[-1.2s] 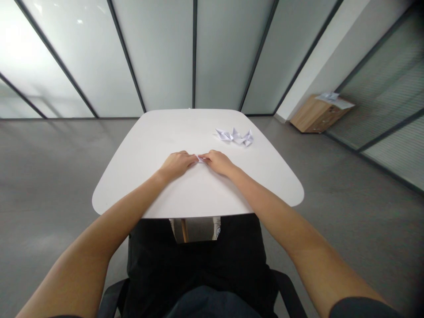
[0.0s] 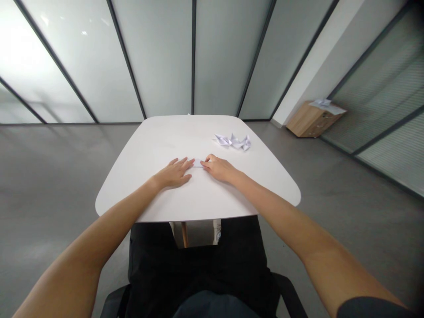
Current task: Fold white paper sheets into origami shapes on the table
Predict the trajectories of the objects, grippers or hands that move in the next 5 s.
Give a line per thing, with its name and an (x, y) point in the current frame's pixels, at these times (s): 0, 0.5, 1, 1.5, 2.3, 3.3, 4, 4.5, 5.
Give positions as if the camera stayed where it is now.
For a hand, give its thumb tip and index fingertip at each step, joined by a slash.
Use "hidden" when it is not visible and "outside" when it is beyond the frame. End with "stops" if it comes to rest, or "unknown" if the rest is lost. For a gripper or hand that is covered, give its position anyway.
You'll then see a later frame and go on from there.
left hand: (190, 175)/(194, 161) (192, 165)/(194, 161) (193, 163)/(196, 155) (190, 161)/(195, 151) (196, 160)/(193, 153) (199, 164)/(196, 158) (198, 168)/(193, 165) (200, 170)/(195, 167) (199, 167)/(194, 163)
right hand: (204, 168)/(200, 165) (203, 165)/(199, 161) (195, 159)/(198, 152) (199, 160)/(195, 151) (197, 159)/(195, 150) (196, 162)/(196, 156) (196, 159)/(197, 159) stops

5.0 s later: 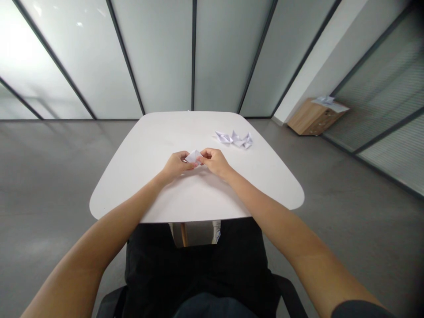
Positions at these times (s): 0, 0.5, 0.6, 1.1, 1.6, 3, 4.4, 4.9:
left hand: (199, 165)/(194, 162) (200, 165)/(196, 159) (199, 165)/(195, 159) (195, 158)/(195, 157) (194, 156)/(194, 158) (190, 150)/(188, 151) (190, 151)/(190, 150) (187, 157)/(186, 157)
right hand: (195, 158)/(199, 159) (197, 156)/(199, 157) (197, 156)/(199, 157) (195, 159)/(196, 159) (197, 158)/(195, 151) (201, 154)/(203, 153) (205, 152)/(205, 151) (206, 159)/(203, 157)

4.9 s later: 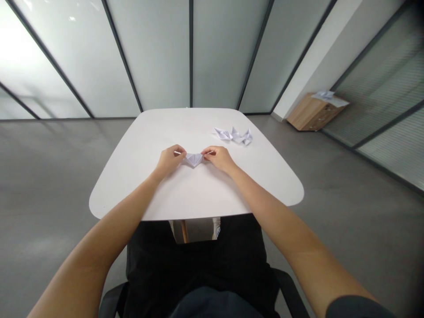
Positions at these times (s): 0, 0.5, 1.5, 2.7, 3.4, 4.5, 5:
left hand: (185, 154)/(184, 155) (182, 156)/(182, 156) (193, 163)/(193, 158) (193, 162)/(192, 162) (190, 163)/(190, 162) (190, 161)/(191, 160) (194, 168)/(193, 152)
right hand: (205, 156)/(201, 154) (207, 157)/(204, 155) (203, 158)/(197, 158) (203, 158)/(197, 158) (203, 162)/(199, 158) (198, 165)/(197, 162) (199, 162)/(200, 161)

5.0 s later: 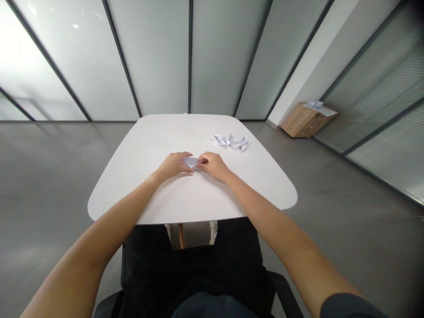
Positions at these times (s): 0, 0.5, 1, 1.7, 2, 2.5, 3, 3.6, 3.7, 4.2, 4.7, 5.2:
white origami paper boat: (191, 163) (192, 156) (194, 158) (192, 159) (192, 162) (209, 142) (218, 143) stops
left hand: (192, 172)/(192, 157) (194, 161)/(187, 147) (192, 157)/(187, 155) (186, 162)/(181, 161) (188, 165)/(184, 165) (174, 159)/(174, 155) (169, 159)/(168, 152) (186, 183)/(187, 164) (186, 184)/(185, 164) (187, 185)/(185, 165) (186, 183)/(185, 166) (175, 173)/(169, 180)
right hand: (197, 166)/(198, 165) (198, 160)/(200, 154) (198, 160)/(198, 157) (204, 163)/(202, 161) (204, 164)/(200, 163) (218, 148)/(215, 146) (226, 148)/(225, 142) (198, 182)/(198, 163) (198, 184)/(199, 164) (197, 185)/(199, 165) (197, 183)/(199, 167) (211, 173)/(214, 179)

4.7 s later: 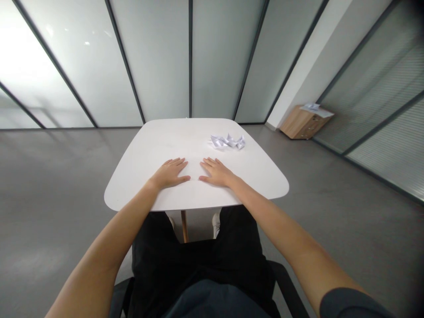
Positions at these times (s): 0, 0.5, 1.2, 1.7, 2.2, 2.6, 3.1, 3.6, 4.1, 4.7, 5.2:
left hand: (190, 178)/(188, 163) (179, 169)/(174, 176) (110, 234)/(112, 240) outside outside outside outside unknown
right hand: (199, 178)/(200, 164) (211, 168)/(214, 174) (209, 226)/(223, 231) (201, 251)/(214, 256) (204, 246)/(215, 250) (204, 244)/(214, 248) (203, 243)/(214, 248) (204, 242)/(215, 247) (200, 253)/(213, 259) (238, 134)/(237, 140) (221, 148)/(219, 146)

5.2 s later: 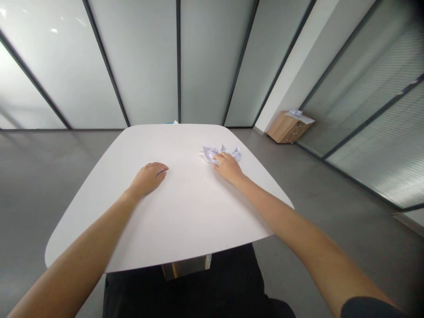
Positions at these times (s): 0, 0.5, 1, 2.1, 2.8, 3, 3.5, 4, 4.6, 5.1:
white origami paper boat: (211, 156) (184, 164) (184, 163) (186, 165) (185, 164) (185, 165) (183, 165) (184, 165) (185, 172) (188, 170)
left hand: (164, 173)/(168, 170) (183, 162)/(182, 157) (184, 166)/(181, 152) (187, 172)/(188, 159) (185, 171)/(185, 154) (184, 170)/(182, 154) (182, 164)/(185, 164) (180, 168)/(180, 160) (186, 176)/(183, 173) (186, 172)/(182, 173)
right hand: (215, 163)/(212, 160) (189, 170)/(191, 168) (190, 172)/(190, 166) (187, 178)/(182, 164) (188, 173)/(185, 166) (190, 172)/(189, 166) (186, 173)/(189, 168) (193, 171)/(193, 166) (189, 174)/(189, 167) (189, 171)/(191, 169)

